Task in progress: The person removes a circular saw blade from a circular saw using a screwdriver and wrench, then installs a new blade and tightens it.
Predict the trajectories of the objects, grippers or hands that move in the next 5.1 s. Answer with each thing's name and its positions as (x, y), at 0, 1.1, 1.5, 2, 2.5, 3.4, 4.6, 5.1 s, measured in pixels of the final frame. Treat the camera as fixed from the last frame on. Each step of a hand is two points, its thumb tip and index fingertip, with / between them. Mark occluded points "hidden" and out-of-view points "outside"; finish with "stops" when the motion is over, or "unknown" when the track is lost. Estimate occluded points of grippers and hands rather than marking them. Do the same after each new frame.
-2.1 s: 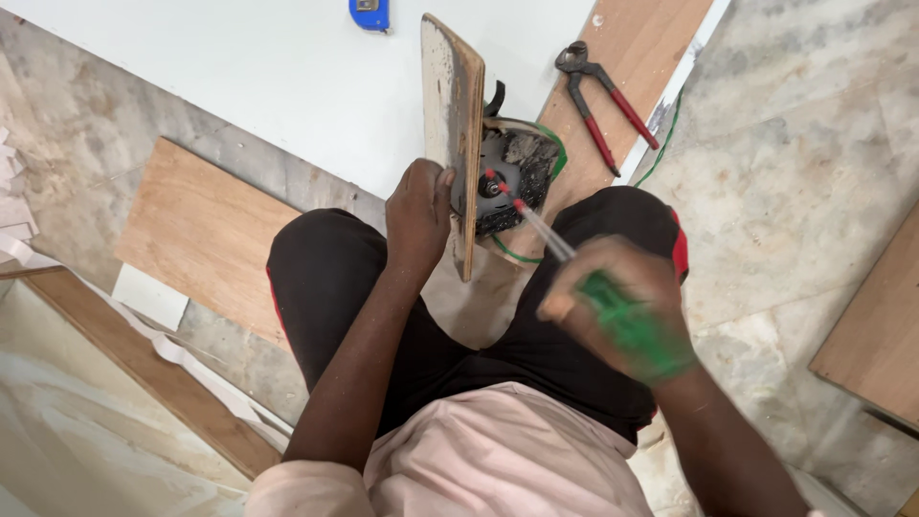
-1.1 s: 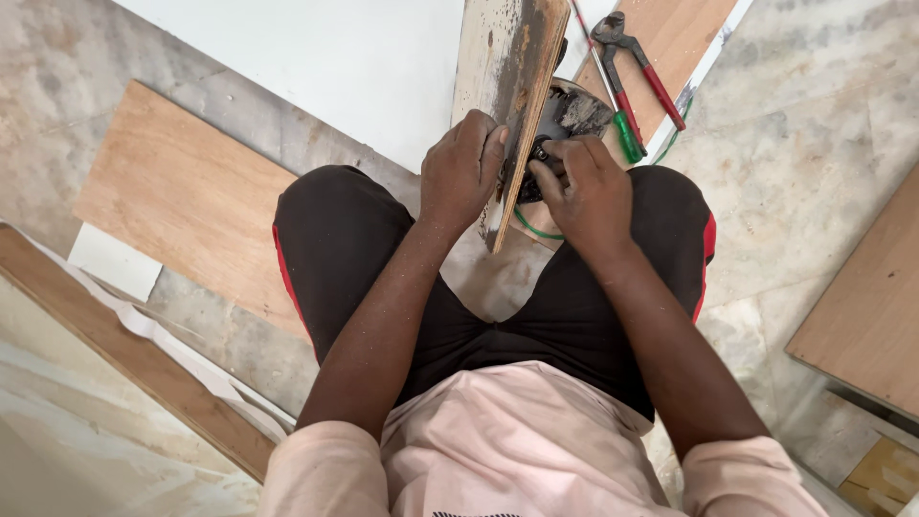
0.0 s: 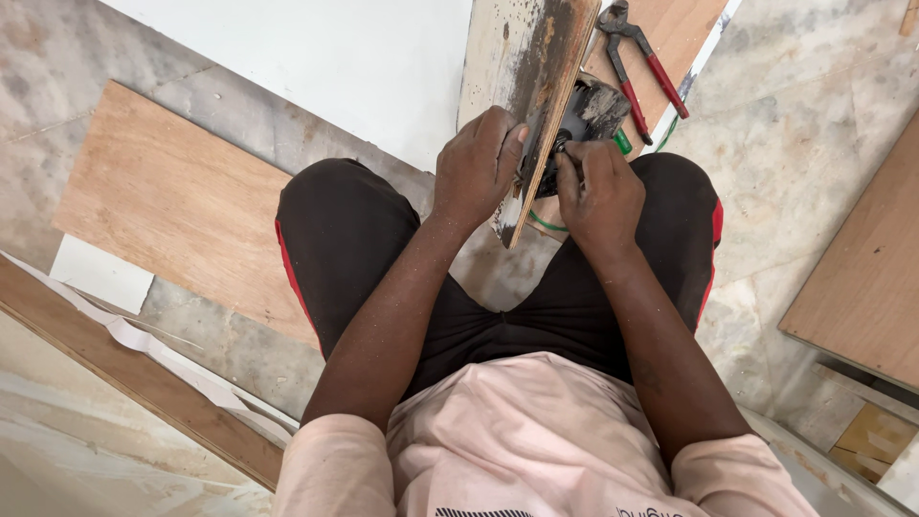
green circular saw with plywood base: (563, 122) (562, 113) (552, 119) (537, 109) (544, 105) (552, 111) stops
silver toothed saw blade: (553, 146) (558, 134) (549, 133) (523, 96) (528, 91) (545, 102) stops
dark round flange washer: (560, 146) (558, 134) (550, 135) (524, 96) (530, 91) (550, 101) stops
small metal arbor bolt: (561, 146) (561, 134) (552, 135) (528, 94) (533, 89) (555, 100) stops
left hand: (522, 128)/(508, 134) (527, 126)/(505, 128) (538, 193)/(492, 102) (514, 173)/(456, 88) (519, 161)/(458, 76) (538, 172)/(482, 93) (542, 170)/(485, 88) (535, 172)/(477, 89)
right hand: (560, 157)/(573, 154) (590, 135)/(616, 127) (611, 112)/(580, 100) (588, 83)/(567, 98) (593, 94)/(601, 78) (561, 106)/(561, 91) (564, 105)/(577, 95) (560, 114)/(571, 77)

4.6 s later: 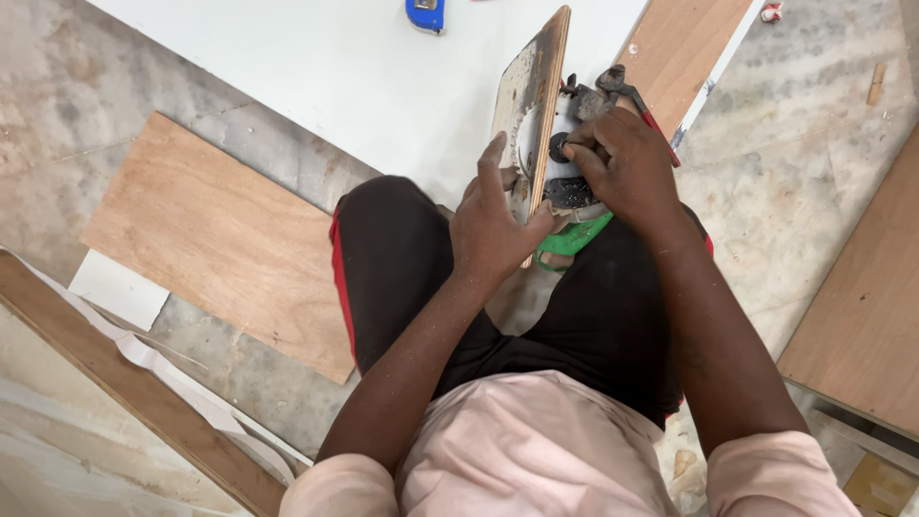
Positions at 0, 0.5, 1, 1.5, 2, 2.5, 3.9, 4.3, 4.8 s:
silver toothed saw blade: (553, 148) (548, 148) (552, 151) (551, 155) (549, 157) (553, 160) (530, 148) (437, 106) (396, 97)
dark round flange washer: (560, 146) (556, 146) (560, 147) (558, 152) (556, 153) (558, 156) (660, 118) (651, 122) (673, 124)
small metal arbor bolt: (564, 146) (562, 146) (564, 148) (565, 151) (561, 152) (594, 128) hidden hidden hidden
left hand: (547, 210)/(495, 136) (540, 212)/(488, 137) (548, 211)/(487, 128) (544, 172)/(489, 115) (547, 170)/(499, 111) (548, 172)/(508, 119) (486, 114)/(492, 129) (396, 72)/(402, 83) (378, 86)/(332, 65)
right hand: (567, 152)/(579, 144) (564, 160)/(573, 128) (559, 158)/(575, 145) (565, 164)/(576, 140) (563, 160)/(568, 139) (589, 134)/(593, 110) (653, 128)/(640, 101) (635, 127)/(627, 103) (705, 96)/(663, 98)

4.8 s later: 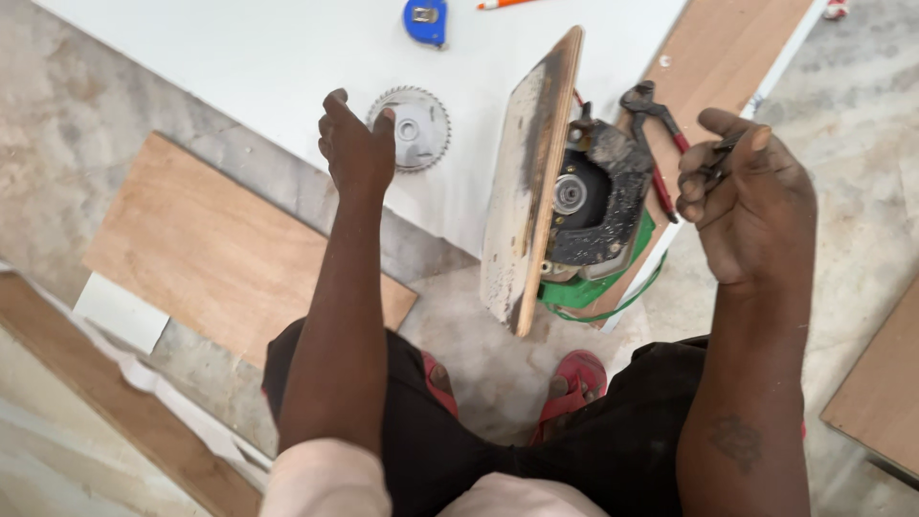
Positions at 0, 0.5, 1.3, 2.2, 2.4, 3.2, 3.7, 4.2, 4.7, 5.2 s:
green circular saw with plywood base: (572, 205) (584, 190) (588, 189) (602, 189) (614, 194) (623, 189) (605, 171) (628, 178) (624, 183) (645, 172)
dark round flange washer: (722, 155) (696, 185) (718, 175) (738, 172) (795, 163) (690, 88) stops
small metal arbor bolt: hidden hidden hidden (726, 198) (772, 195) hidden hidden hidden hidden hidden
left hand: (386, 109)/(338, 89) (544, 187)/(540, 131) (547, 206)/(569, 162) (609, 286)/(595, 279) (624, 292)/(617, 284) (570, 239)/(575, 202) (574, 174)/(577, 171) (591, 191)/(585, 205) (602, 184)/(599, 196) (595, 129)/(561, 110)
right hand: (764, 124)/(710, 121) (720, 166)/(691, 176) (754, 159)/(684, 180) (759, 163)/(717, 164) (828, 149)/(778, 153) (670, 90)/(701, 83) stops

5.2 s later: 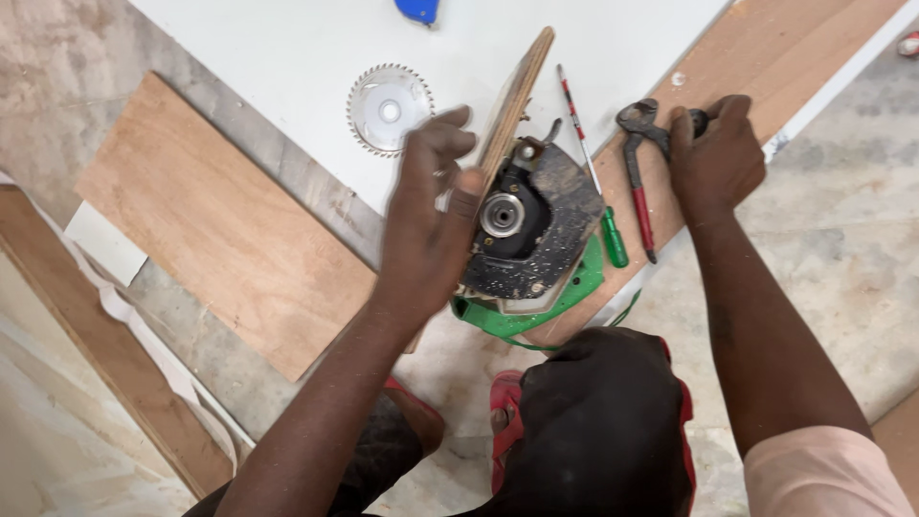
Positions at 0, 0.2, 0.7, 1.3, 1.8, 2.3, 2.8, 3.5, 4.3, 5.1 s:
green circular saw with plywood base: (528, 224) (519, 229) (501, 226) (504, 224) (520, 235) (522, 243) (510, 239) (510, 234) (525, 240) (525, 240)
left hand: (475, 168)/(467, 139) (486, 177)/(474, 130) (476, 183)/(466, 136) (472, 175)/(470, 134) (485, 176)/(479, 137) (493, 179)/(491, 138) (494, 186)/(515, 148) (558, 238)/(561, 220) (560, 237)/(563, 232) (564, 234)/(566, 227)
right hand: (676, 115)/(715, 116) (680, 118)/(717, 115) (687, 118)/(722, 119) (687, 115)/(720, 115) (711, 117)/(719, 120) (697, 163)/(661, 171) (590, 253)/(591, 217) (582, 253)/(606, 229) (579, 256)/(591, 232) (579, 258)/(614, 223)

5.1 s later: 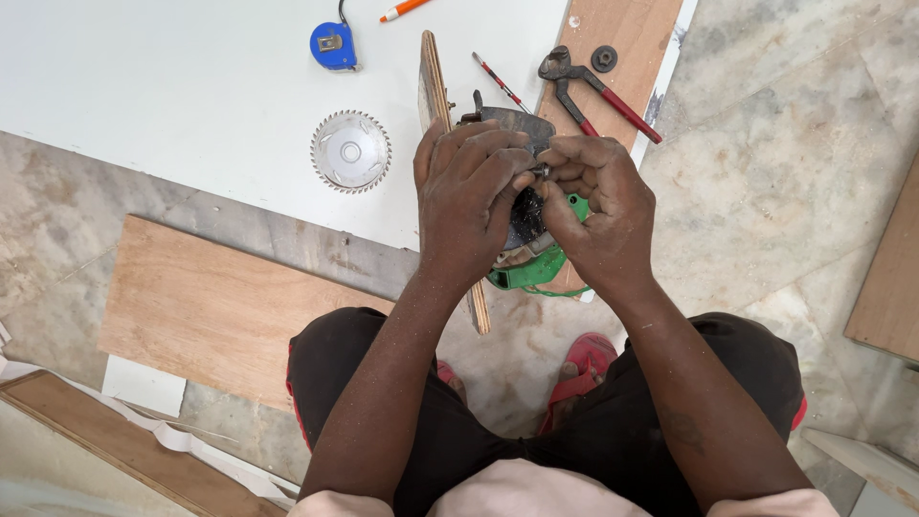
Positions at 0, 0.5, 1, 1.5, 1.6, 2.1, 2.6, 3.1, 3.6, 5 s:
left hand: (527, 171)/(526, 165) (525, 172)/(524, 167) (539, 184)/(528, 167) (535, 180)/(529, 168) (534, 180)/(527, 169) (525, 175)/(523, 166) (532, 180)/(524, 167) (529, 180)/(520, 168) (527, 182)/(518, 170) (519, 177)/(515, 165)
right hand: (549, 187)/(561, 144) (545, 188)/(550, 158) (553, 185)/(557, 149) (552, 188)/(555, 155) (553, 187)/(556, 157) (553, 182)/(551, 168) (552, 182)/(555, 165) (548, 181)/(551, 162) (547, 180)/(550, 162) (540, 177)/(540, 160)

